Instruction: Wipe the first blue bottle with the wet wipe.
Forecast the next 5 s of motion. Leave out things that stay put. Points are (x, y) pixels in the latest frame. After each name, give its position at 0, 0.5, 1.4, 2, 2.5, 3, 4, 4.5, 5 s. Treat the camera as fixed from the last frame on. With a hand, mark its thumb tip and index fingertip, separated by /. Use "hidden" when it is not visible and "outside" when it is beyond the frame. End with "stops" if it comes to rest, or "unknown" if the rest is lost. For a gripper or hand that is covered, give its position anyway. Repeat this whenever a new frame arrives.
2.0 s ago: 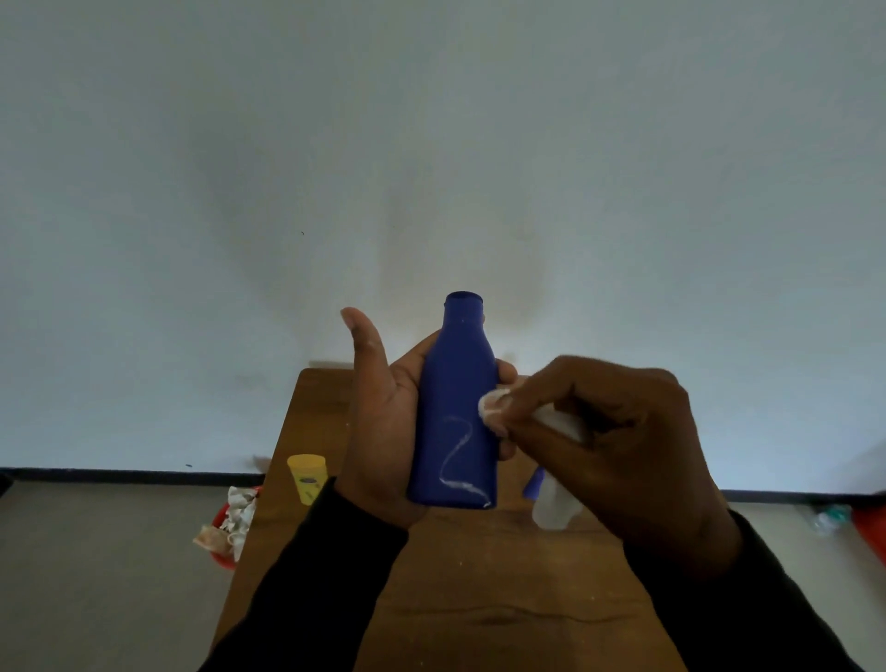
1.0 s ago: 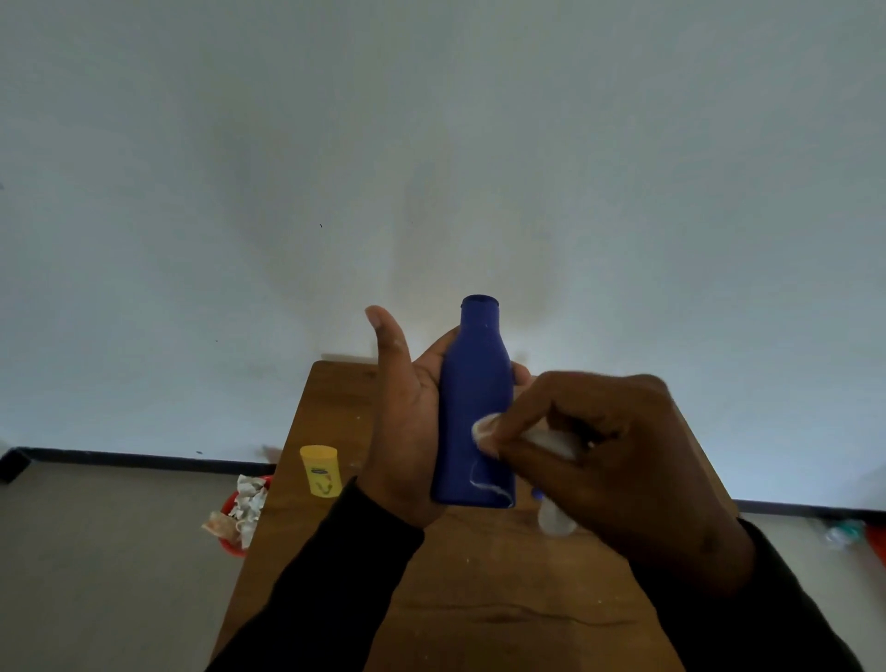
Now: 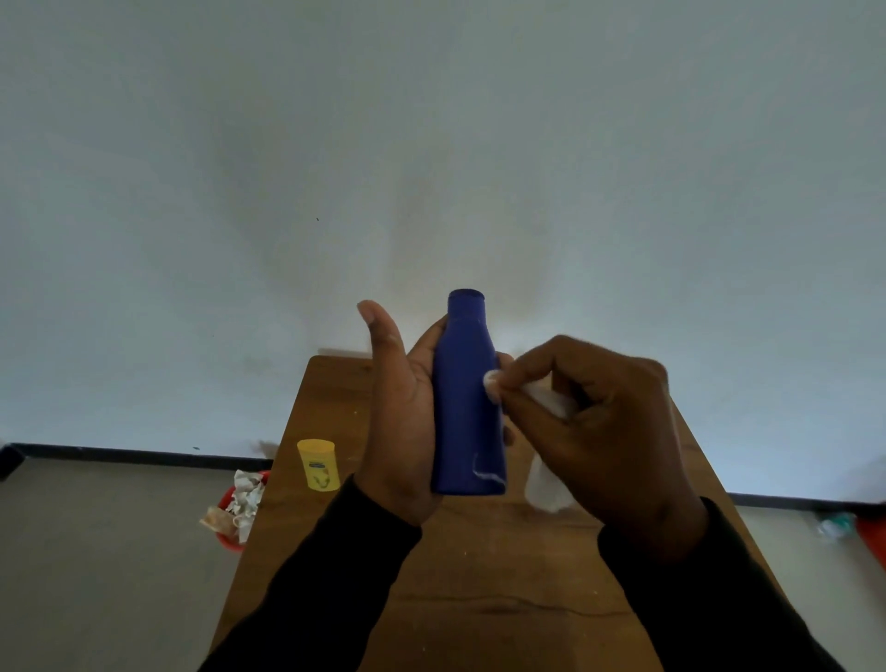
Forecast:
blue bottle with white marks: (468, 399) (461, 396) (449, 391) (447, 392) (441, 387) (446, 392) (466, 404) (464, 409) (521, 446)
white wet wipe: (550, 405) (535, 449) (544, 454) (538, 445) (537, 573) (550, 474) (568, 548) (576, 579) (592, 495)
left hand: (386, 314)/(494, 325) (379, 309)/(490, 329) (364, 313)/(477, 323) (367, 317)/(468, 329) (373, 316)/(462, 331) (391, 322)/(469, 331) (426, 333)/(498, 357) (432, 338)/(495, 362) (508, 357)/(544, 391)
right hand: (493, 386)/(504, 383) (476, 430)/(482, 418) (472, 443)/(487, 436) (467, 437)/(478, 431) (454, 473)/(452, 456) (490, 457)/(493, 443) (493, 438)/(503, 436) (495, 470)/(500, 461) (524, 387)/(536, 389)

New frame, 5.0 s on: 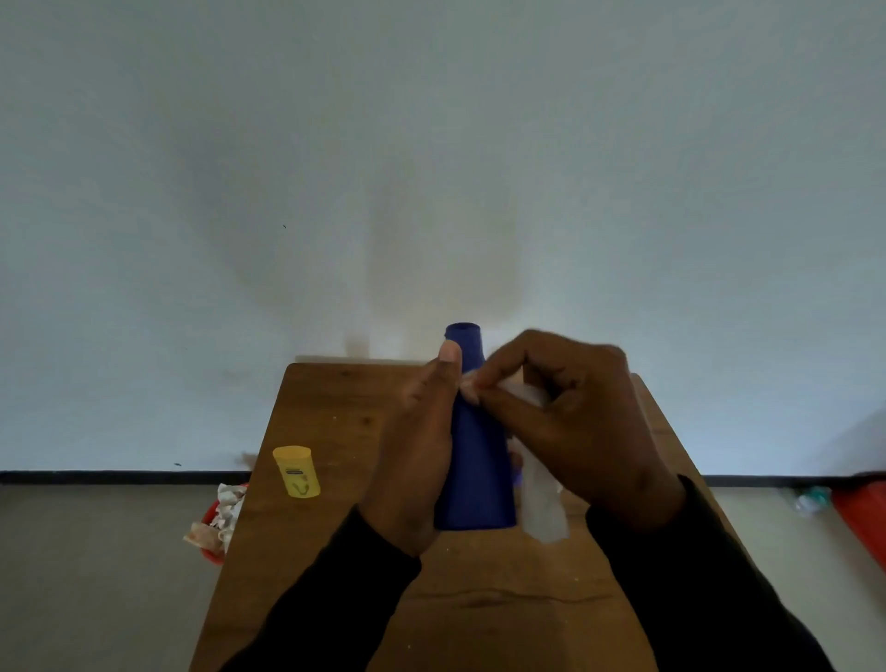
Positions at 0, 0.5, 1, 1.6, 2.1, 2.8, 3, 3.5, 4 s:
blue bottle with white marks: (473, 436) (545, 434) (638, 419) (693, 419) (697, 412) (732, 418) (749, 415) (737, 409) (741, 413)
white wet wipe: (537, 478) (599, 437) (713, 415) (746, 404) (762, 359) (750, 370) (748, 347) (783, 366) (783, 400)
left hand: (456, 351)/(496, 383) (533, 348)/(573, 389) (622, 358)/(668, 381) (661, 345)/(713, 374) (670, 333)/(696, 371) (707, 335)/(729, 370) (722, 335)/(751, 369) (684, 327)/(752, 375) (688, 325)/(759, 365)
right hand: (472, 379)/(482, 380) (544, 356)/(557, 351) (663, 345)/(669, 337) (694, 344)/(701, 337) (710, 356)/(717, 346) (706, 363)/(720, 359) (708, 336)/(721, 333) (738, 359)/(745, 354) (752, 340)/(753, 336)

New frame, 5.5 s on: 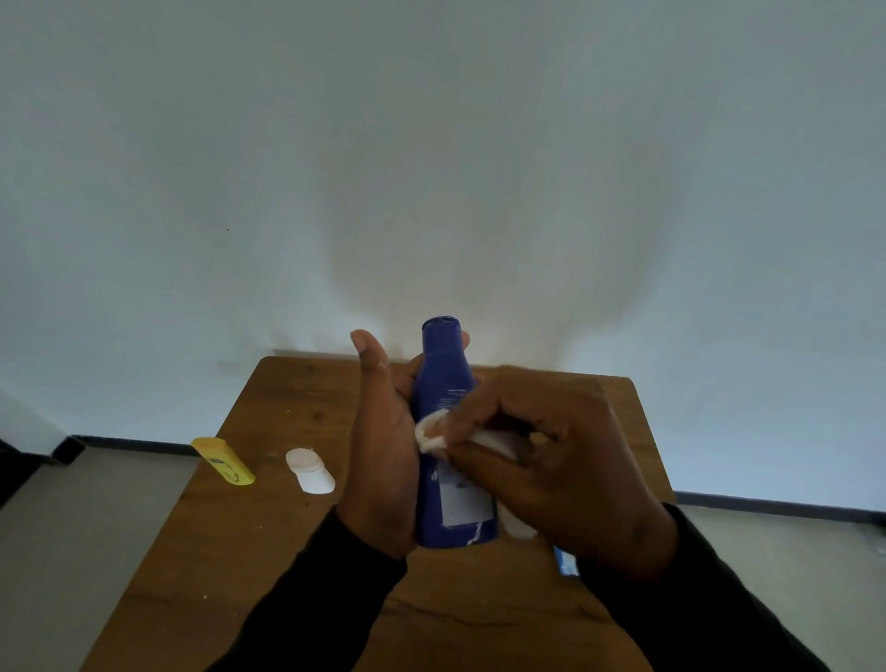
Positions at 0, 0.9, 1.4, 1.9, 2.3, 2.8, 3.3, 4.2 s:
blue bottle with white marks: (448, 464) (452, 445) (433, 432) (430, 417) (426, 418) (422, 415) (413, 422) (428, 435)
white wet wipe: (498, 446) (524, 488) (512, 504) (530, 487) (527, 440) (514, 533) (501, 469) (501, 522)
left hand: (370, 344)/(481, 346) (369, 349)/(483, 371) (348, 327)/(472, 335) (346, 325)/(471, 333) (334, 324)/(457, 331) (348, 327)/(472, 335) (329, 336)/(445, 337) (354, 335)/(459, 344)
right hand: (444, 437)/(450, 414) (465, 387)/(478, 378) (466, 419)/(466, 397) (479, 400)/(484, 386) (475, 430)/(477, 411) (454, 439)/(458, 412) (431, 470)/(443, 446) (436, 414)/(440, 397)

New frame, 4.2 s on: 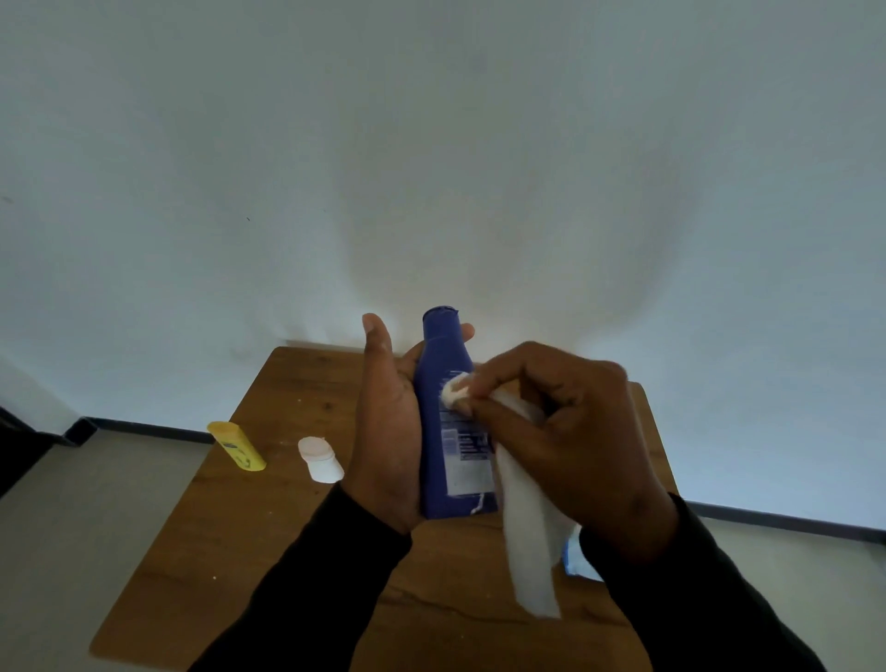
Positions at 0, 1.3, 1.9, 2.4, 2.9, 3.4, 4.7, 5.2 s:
blue bottle with white marks: (450, 423) (431, 404) (413, 401) (411, 411) (408, 418) (424, 425) (433, 445) (455, 465)
white wet wipe: (525, 506) (551, 529) (538, 544) (508, 487) (527, 500) (514, 481) (527, 506) (547, 479)
left hand: (383, 321)/(482, 336) (356, 320)/(456, 329) (339, 327)/(426, 330) (354, 347)/(419, 358) (348, 361)/(406, 365) (378, 394)/(432, 392) (386, 369)/(434, 383) (516, 473)/(506, 443)
right hand: (463, 399)/(467, 384) (491, 432)/(498, 424) (473, 441)/(481, 430) (455, 481)/(459, 467) (510, 414)/(531, 408) (468, 451)/(480, 454) (526, 416)/(533, 418) (495, 452)/(515, 447)

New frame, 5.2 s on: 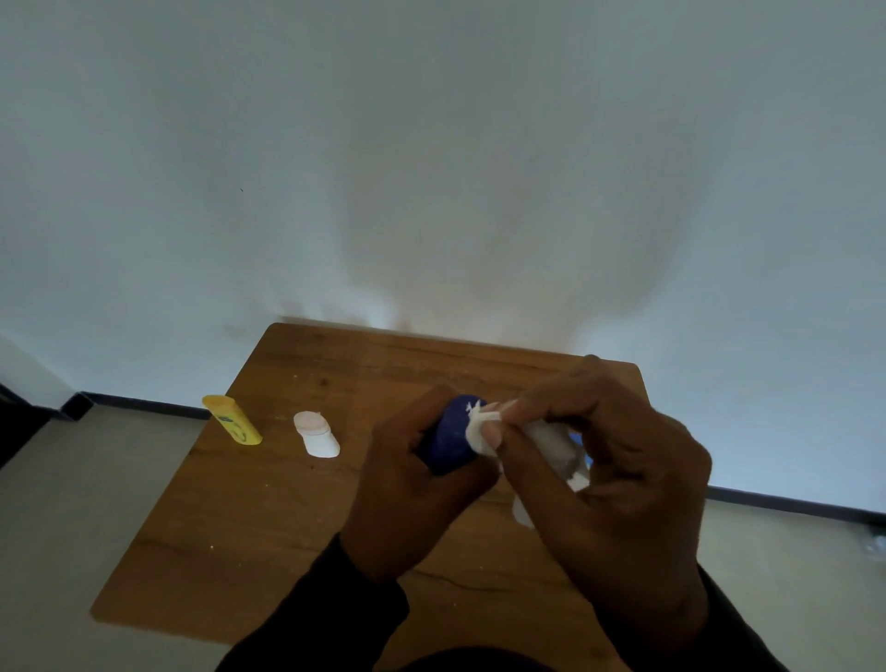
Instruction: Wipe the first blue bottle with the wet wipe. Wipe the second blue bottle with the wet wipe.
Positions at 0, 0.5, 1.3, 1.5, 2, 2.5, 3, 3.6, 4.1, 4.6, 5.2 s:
blue bottle with white marks: (450, 434) (431, 454) (450, 460) (458, 444) (448, 451) (376, 431) (391, 429) stops
white wet wipe: (543, 446) (500, 508) (510, 427) (518, 460) (492, 417) (484, 548) (435, 538) (416, 533) (422, 537) (446, 514) (473, 488)
left hand: (511, 443)/(502, 413) (519, 444)/(517, 430) (513, 454)/(516, 410) (506, 453)/(501, 417) (498, 450)/(496, 429) (403, 417)/(391, 414) (403, 426)/(393, 397) (402, 432)/(395, 404) (400, 432)/(379, 399) (434, 443)/(434, 424) (464, 438)/(458, 421)
right hand: (490, 419)/(511, 414) (469, 431)/(481, 421) (464, 410)/(471, 403) (489, 391)/(501, 377) (450, 404)/(452, 403) (433, 471)/(439, 419) (405, 494)/(409, 446) (382, 473)/(387, 445) (383, 470)/(402, 435) (436, 507)/(430, 484) (470, 476)/(473, 436)

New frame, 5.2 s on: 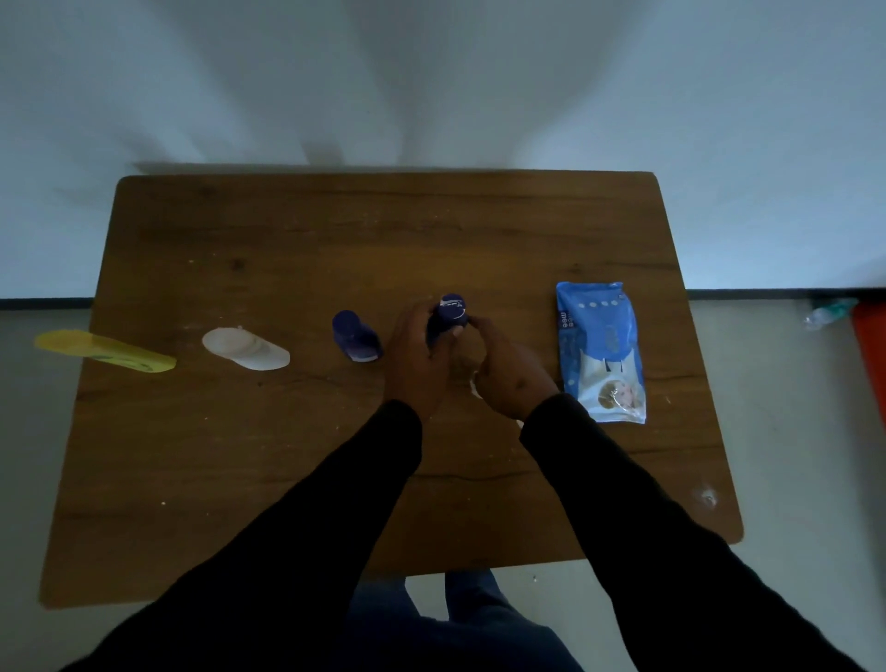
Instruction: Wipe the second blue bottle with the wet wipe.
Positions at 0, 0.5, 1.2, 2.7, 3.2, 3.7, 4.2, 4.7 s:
white wet wipe: (478, 387) (554, 527) outside hidden hidden hidden hidden hidden
blue bottle with white zigzag: (444, 319) (373, 369) outside outside outside outside outside outside
left hand: (457, 327)/(445, 302) (369, 284)/(394, 289) outside/(34, 363) unknown
right hand: (473, 373)/(468, 319) (456, 383)/(442, 310) outside unknown

